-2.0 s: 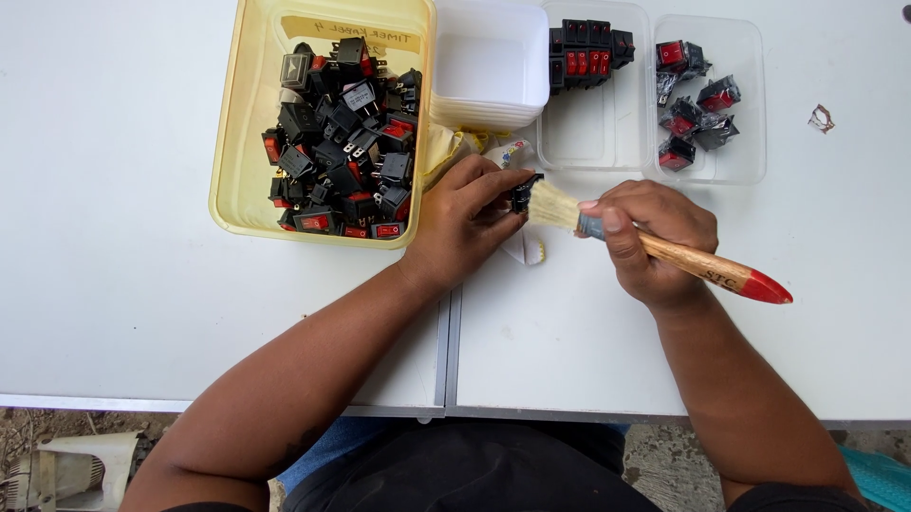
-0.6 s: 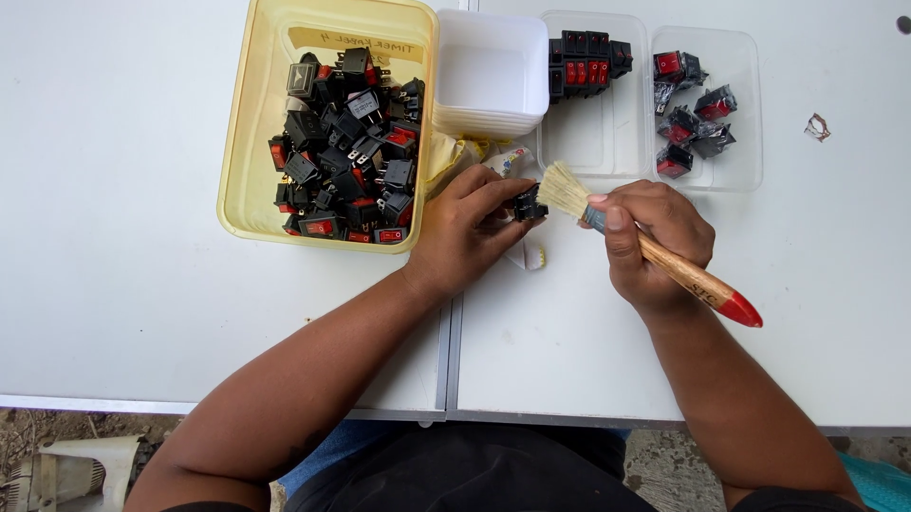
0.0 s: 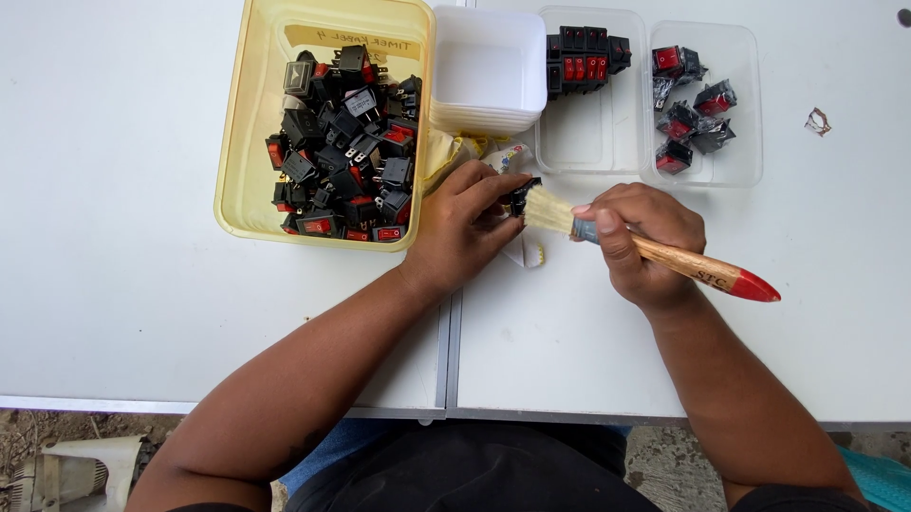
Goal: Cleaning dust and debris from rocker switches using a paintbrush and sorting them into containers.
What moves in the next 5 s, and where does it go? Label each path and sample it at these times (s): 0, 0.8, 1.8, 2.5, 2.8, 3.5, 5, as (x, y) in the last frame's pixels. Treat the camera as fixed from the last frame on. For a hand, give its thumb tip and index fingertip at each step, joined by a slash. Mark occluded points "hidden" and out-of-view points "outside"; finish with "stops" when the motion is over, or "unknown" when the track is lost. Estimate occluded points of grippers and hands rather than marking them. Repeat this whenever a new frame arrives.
wooden paintbrush with red tip: (649, 249) (633, 231) (684, 209) (639, 245) (650, 223) (621, 267) (641, 231)
right hand: (605, 208)/(589, 220) (596, 195)/(579, 206) (644, 169)/(613, 183) (582, 205)/(573, 224) (603, 185)/(591, 203) (561, 233)/(558, 243) (592, 193)/(585, 205)

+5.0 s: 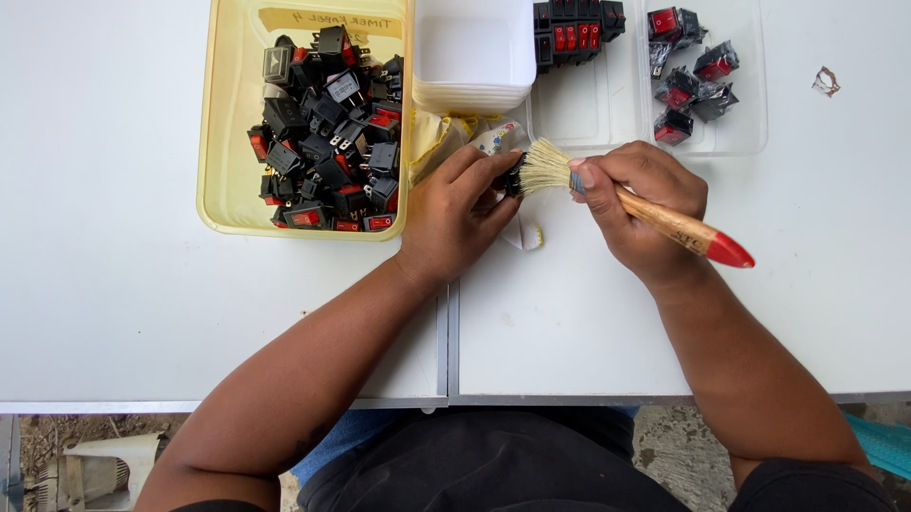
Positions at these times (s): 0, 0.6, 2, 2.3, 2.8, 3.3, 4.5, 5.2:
wooden paintbrush with red tip: (638, 208) (619, 243) (635, 218) (645, 203) (626, 234) (654, 218) (642, 206) (640, 208)
right hand: (585, 170)/(578, 183) (563, 208)/(556, 217) (589, 177)/(582, 191) (606, 165)/(591, 178) (567, 201)/(561, 219) (613, 178)/(594, 182) (594, 171)/(581, 189) (594, 169)/(571, 198)

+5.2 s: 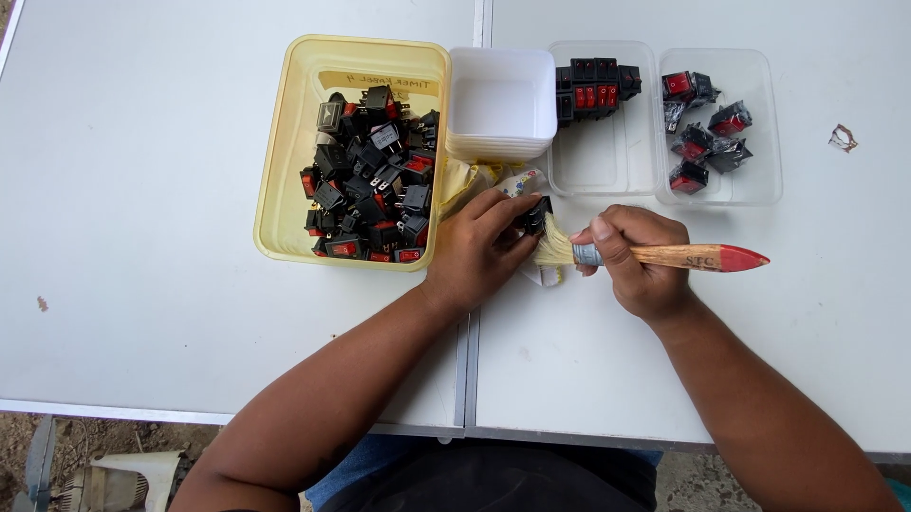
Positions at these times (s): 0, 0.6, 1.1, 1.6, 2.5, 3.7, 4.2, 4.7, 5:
wooden paintbrush with red tip: (651, 255) (646, 254) (666, 244) (647, 273) (667, 237) (646, 258) (663, 246) (650, 281) (670, 244)
right hand: (606, 217)/(585, 242) (610, 218)/(586, 229) (628, 207)/(598, 220) (596, 235)/(580, 255) (621, 199)/(605, 212) (594, 221)/(594, 231) (611, 211)/(611, 222) (588, 243)/(587, 250) (621, 209)/(617, 219)

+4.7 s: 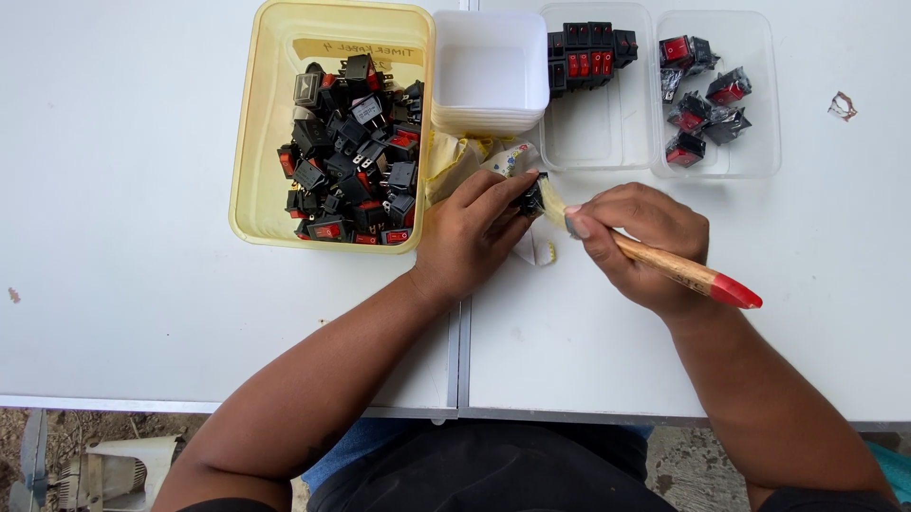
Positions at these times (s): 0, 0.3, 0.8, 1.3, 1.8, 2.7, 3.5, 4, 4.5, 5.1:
wooden paintbrush with red tip: (649, 256) (670, 217) (639, 245) (638, 262) (643, 268) (651, 243) (641, 249) (651, 239) (676, 217) (648, 249)
right hand: (585, 217)/(584, 225) (620, 181)/(616, 192) (583, 209)/(587, 210) (576, 223)/(575, 228) (582, 238)/(574, 244) (593, 214)/(578, 228) (577, 216)/(573, 228) (598, 207)/(582, 218) (621, 176)/(613, 187) (581, 222)/(573, 230)

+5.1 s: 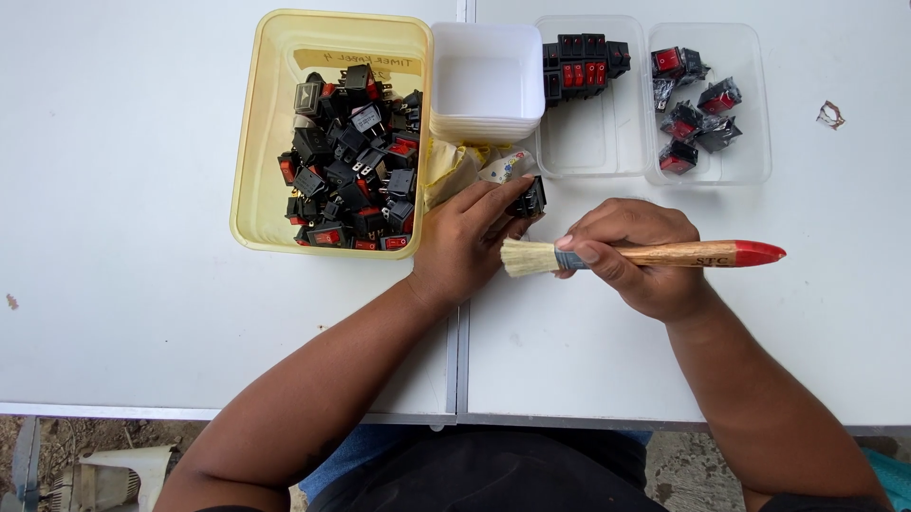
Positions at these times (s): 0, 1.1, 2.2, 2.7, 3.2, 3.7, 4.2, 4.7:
wooden paintbrush with red tip: (642, 255) (645, 246) (648, 245) (631, 265) (641, 242) (647, 223) (690, 213) (651, 223)
left hand: (509, 217)/(527, 176) (523, 218)/(528, 179) (523, 217)/(530, 178) (516, 219)/(526, 177) (520, 217)/(528, 176) (532, 213)/(524, 162) (543, 224)/(542, 184) (538, 214)/(530, 166)
right hand: (576, 229)/(568, 237) (584, 211)/(577, 224) (591, 205)/(584, 214) (572, 228)/(568, 241) (585, 211)/(580, 219) (588, 188)/(584, 194) (656, 180)/(629, 198) (599, 197)/(583, 209)

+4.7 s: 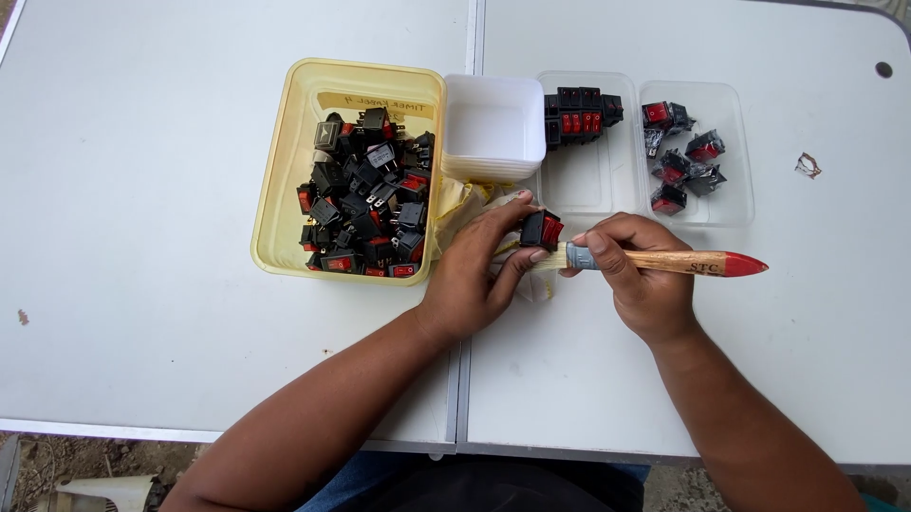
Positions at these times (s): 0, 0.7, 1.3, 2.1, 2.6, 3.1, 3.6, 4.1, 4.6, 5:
wooden paintbrush with red tip: (643, 260) (606, 308) (619, 295) (599, 303) (634, 297) (593, 291) (633, 290) (602, 278) (625, 278) (644, 272)
black and red rocker switch: (541, 230) (528, 213) (521, 205) stops
left hand: (539, 248)/(533, 205) (517, 217)/(532, 213) (511, 215)/(528, 215) (509, 209)/(529, 206) stops
right hand: (595, 234)/(581, 246) (558, 291)/(552, 288) (586, 265)/(578, 258) (557, 267)/(553, 265) (596, 262)/(587, 257) (552, 261)/(549, 262) (596, 252)/(582, 251) (566, 246)/(557, 253) (592, 242)/(579, 245) (618, 230)/(595, 236)

